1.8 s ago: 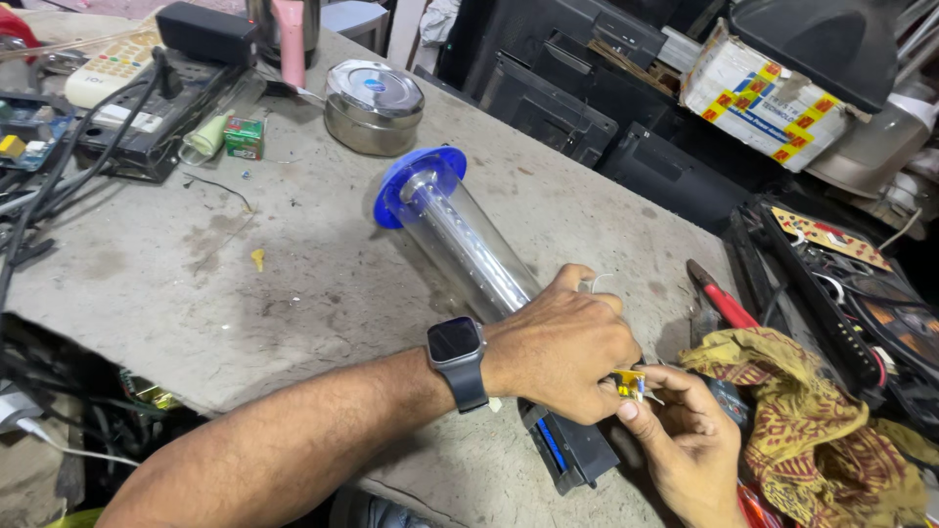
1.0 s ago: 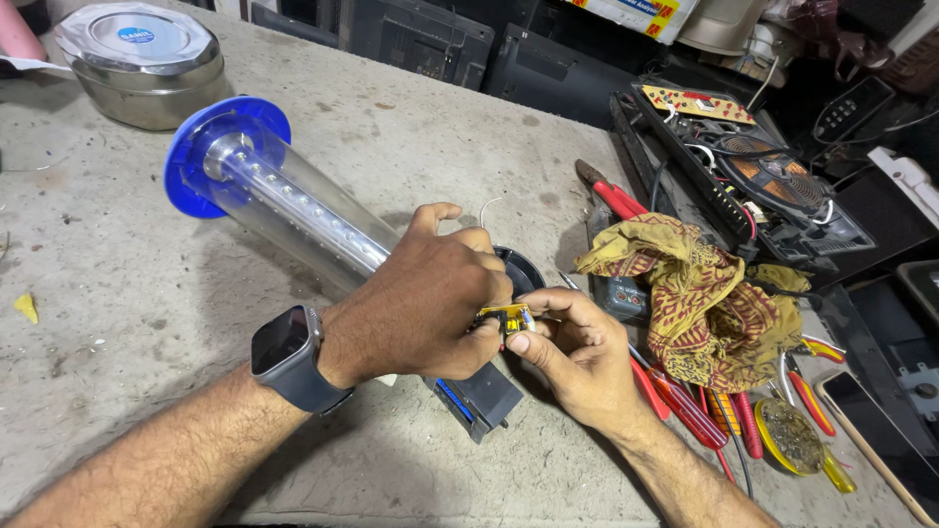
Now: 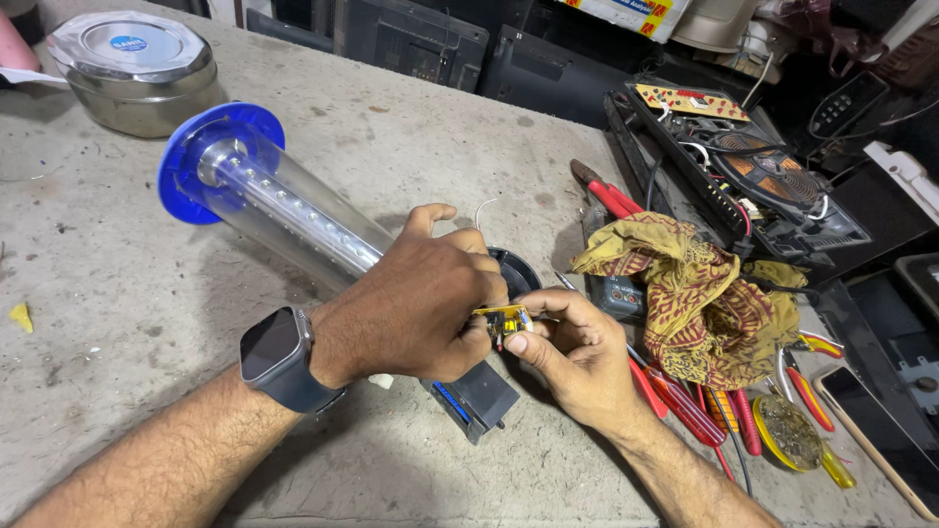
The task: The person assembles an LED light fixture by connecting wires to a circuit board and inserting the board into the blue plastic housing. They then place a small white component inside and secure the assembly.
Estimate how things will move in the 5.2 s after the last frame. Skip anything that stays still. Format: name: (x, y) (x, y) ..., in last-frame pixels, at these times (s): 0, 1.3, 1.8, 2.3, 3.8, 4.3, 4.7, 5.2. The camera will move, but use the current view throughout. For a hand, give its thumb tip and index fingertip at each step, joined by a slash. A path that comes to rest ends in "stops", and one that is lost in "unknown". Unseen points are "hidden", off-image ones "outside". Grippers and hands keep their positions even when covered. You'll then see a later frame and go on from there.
small yellow circuit board: (502, 320) (544, 314) (558, 308) (555, 296) hidden hidden hidden (461, 274)
left hand: (464, 329)/(464, 333) (514, 323)/(516, 324) (529, 316)/(523, 319) (527, 316)/(531, 301) (580, 228)/(564, 202) (546, 228)/(534, 209) (497, 209)/(490, 195) (407, 299)/(408, 259)
right hand: (517, 342)/(520, 305) (553, 335)/(555, 302) (563, 329)/(565, 298) (571, 313)/(572, 282) unknown

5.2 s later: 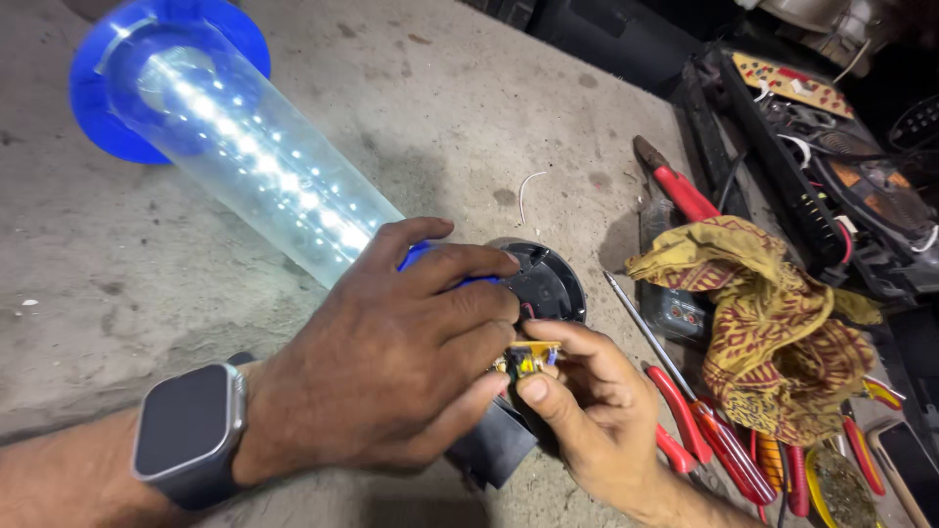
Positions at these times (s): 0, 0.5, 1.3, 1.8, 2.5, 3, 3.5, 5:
small yellow circuit board: (528, 359) (501, 349) (349, 470) hidden hidden hidden hidden hidden
left hand: (478, 396)/(483, 353) (469, 381)/(468, 344) (299, 464)/(288, 414) (315, 398)/(303, 333) (352, 393)/(327, 316) (341, 356)/(315, 290) (323, 316)/(314, 257) (194, 297)/(221, 231)
right hand: (530, 383)/(535, 328) (501, 363)/(498, 316) (391, 402)/(380, 354) (393, 324)/(391, 292) (405, 313)/(400, 305) (380, 305)/(382, 272) (373, 277)/(367, 260) (276, 264)/(292, 236)

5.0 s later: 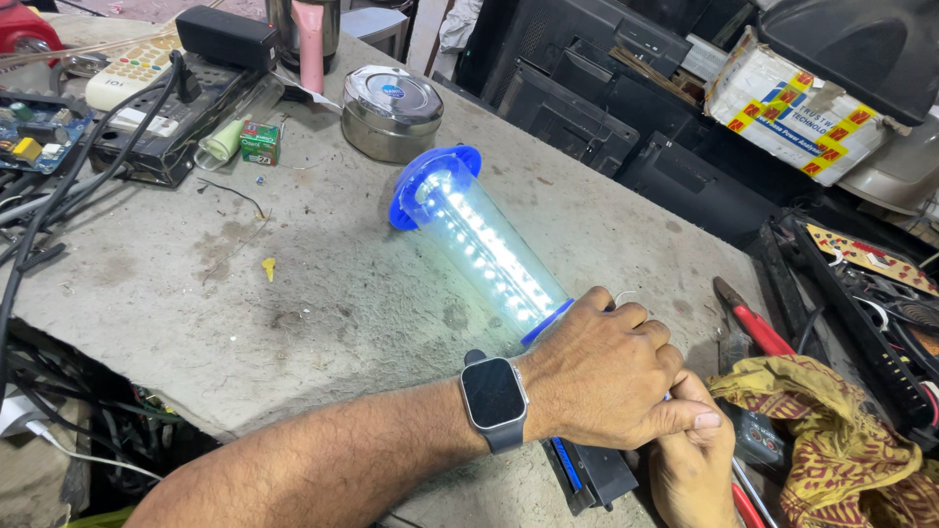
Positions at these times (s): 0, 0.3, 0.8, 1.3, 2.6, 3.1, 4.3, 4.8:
blue and clear LED lantern: (500, 265) (500, 265) (500, 265) (500, 265) (425, 228) (434, 202) (447, 182) (414, 175)
small yellow circuit board: hidden hidden hidden hidden (525, 327) (535, 297) (533, 263) (546, 224)
left hand: (708, 426)/(647, 373) (700, 415)/(639, 361) (708, 410)/(644, 359) (689, 404)/(633, 358) (422, 342)/(491, 243) (471, 300)/(538, 240) (470, 270)/(513, 204) (482, 271)/(526, 193)
right hand: (659, 399)/(645, 376) (655, 390)/(642, 369) (658, 384)/(644, 369) (648, 386)/(636, 363) (542, 356)/(559, 303) (557, 314)/(565, 289) (516, 282)/(553, 263) (520, 250)/(569, 216)

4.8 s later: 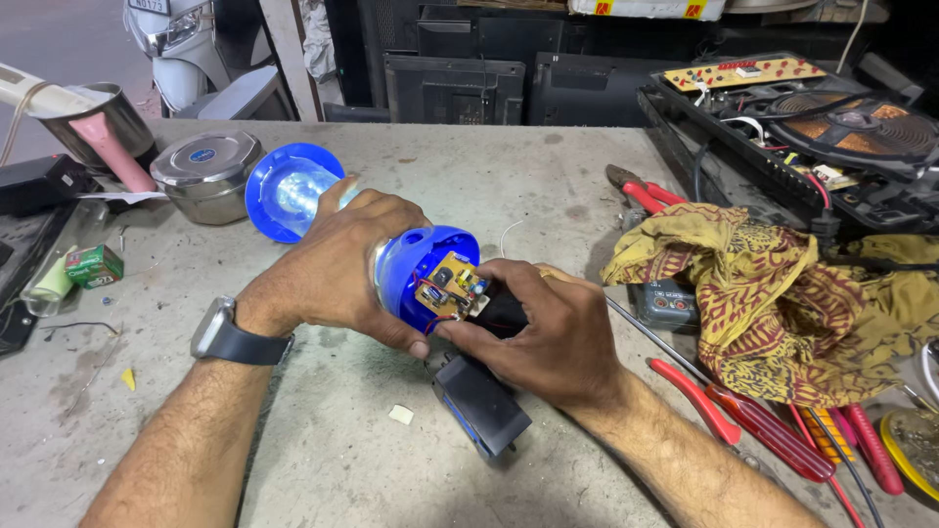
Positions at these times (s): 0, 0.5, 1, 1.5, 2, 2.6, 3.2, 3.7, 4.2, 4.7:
blue and clear LED lantern: (352, 230) (368, 230) (372, 239) (377, 240) (376, 224) (365, 203) (363, 207) (364, 206) (368, 211) (378, 214)
small yellow circuit board: (453, 287) (464, 277) (472, 287) (492, 286) (483, 263) (458, 234) (456, 239) (461, 236) (472, 246) (487, 249)
left hand: (419, 361)/(429, 241) (429, 368)/(443, 238) (432, 377)/(448, 248) (430, 377)/(450, 242) (427, 363)/(444, 227) (421, 337)/(437, 207) (417, 343)/(438, 216) (423, 336)/(439, 214) (425, 352)/(442, 220) (429, 353)/(449, 215)
right hand: (439, 333)/(475, 265) (452, 326)/(488, 261) (456, 334)/(495, 273) (467, 335)/(506, 265) (457, 314)/(499, 249) (447, 278)/(482, 221) (443, 278)/(479, 222) (447, 278)/(483, 221) (451, 292)/(491, 230) (461, 296)/(502, 233)

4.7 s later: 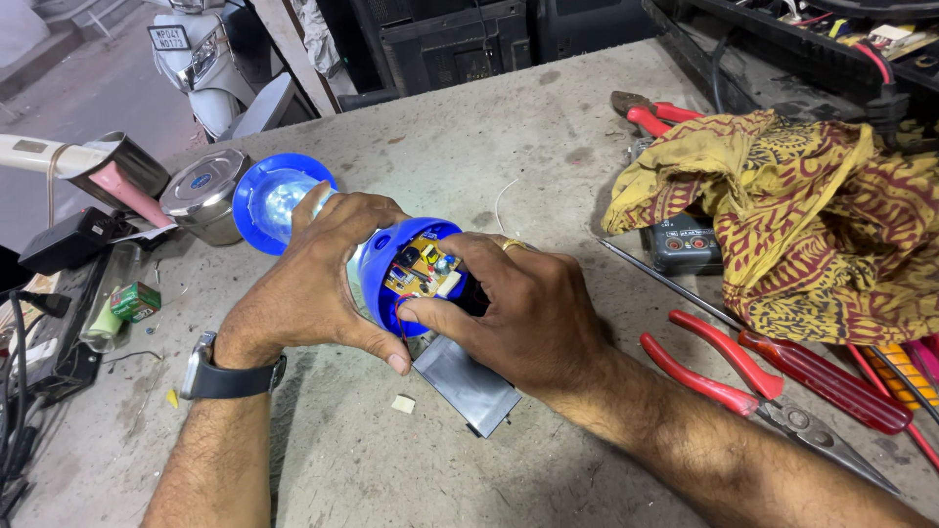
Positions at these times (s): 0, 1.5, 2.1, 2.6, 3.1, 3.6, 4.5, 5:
blue and clear LED lantern: (340, 238) (313, 229) (297, 223) (271, 235) (267, 240) (245, 254) (252, 247) (267, 235)
small yellow circuit board: (425, 270) (502, 229) (521, 218) (515, 251) (510, 254) (473, 314) stops
black rectangular battery: (467, 383) (467, 383) (467, 383) (467, 383) (467, 383) (499, 395) (556, 424) (556, 424)
small white plastic piece: (403, 403) (403, 403) (403, 403) (456, 383) (519, 359) hidden hidden (533, 272)
left hand: (404, 377)/(406, 227) (431, 374)/(433, 213) (440, 346)/(421, 173) (411, 337)/(391, 186) (387, 328)/(380, 190) (376, 375)/(378, 220) (360, 372)/(384, 227) (393, 345)/(375, 241)
right hand: (409, 324)/(446, 245) (436, 295)/(466, 212) (451, 299)/(473, 213) (384, 480)/(334, 446) (510, 358)/(486, 365) (471, 467)/(503, 393) (493, 297)/(442, 244) (505, 298)/(509, 277)

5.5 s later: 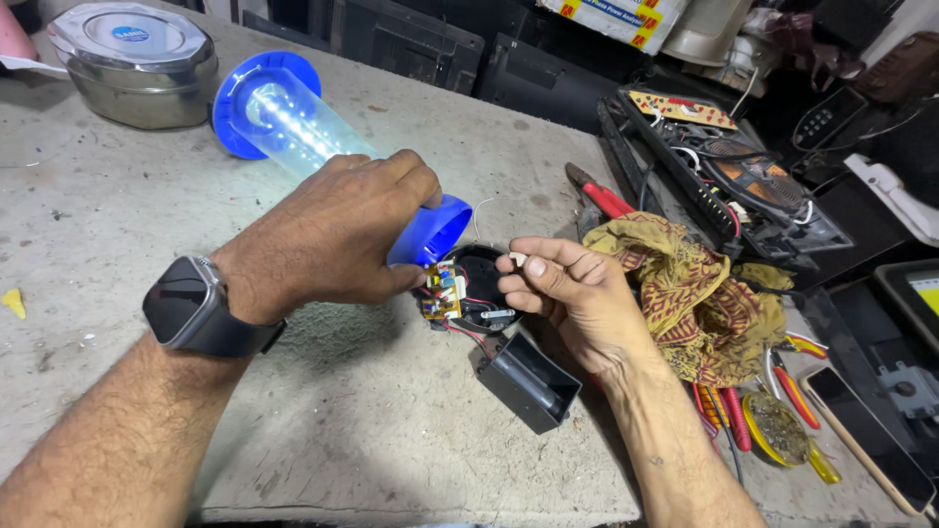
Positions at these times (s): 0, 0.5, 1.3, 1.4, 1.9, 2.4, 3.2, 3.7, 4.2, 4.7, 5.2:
blue and clear LED lantern: (345, 169) (341, 162) (345, 163) (349, 165) (368, 168) (358, 162) (350, 176) (339, 162) (328, 166) (320, 168) (309, 164)
small yellow circuit board: (442, 290) (440, 285) (440, 284) (442, 283) (461, 275) (450, 267) (429, 283) stops
small black button cap: (437, 324) (437, 324) (437, 324) (437, 324) (437, 324) (429, 318) (490, 256) (478, 222) hidden hidden hidden
left hand: (414, 277)/(429, 208) (414, 279)/(447, 208) (408, 277)/(456, 204) (413, 282)/(463, 205) (457, 292)/(478, 200) (441, 272)/(469, 191) (488, 270)/(513, 245) (447, 252)/(462, 172) (397, 278)/(422, 200) (393, 276)/(417, 201) (388, 278)/(406, 204)
right hand: (534, 262)/(517, 248) (531, 260)/(522, 235) (521, 262)/(512, 251) (520, 261)/(510, 255) (555, 271)/(529, 258) (453, 332)/(443, 308) (517, 259)/(509, 263) (484, 234)/(484, 232) (442, 226)/(448, 234) (437, 230)/(443, 221) (433, 224)/(437, 217)

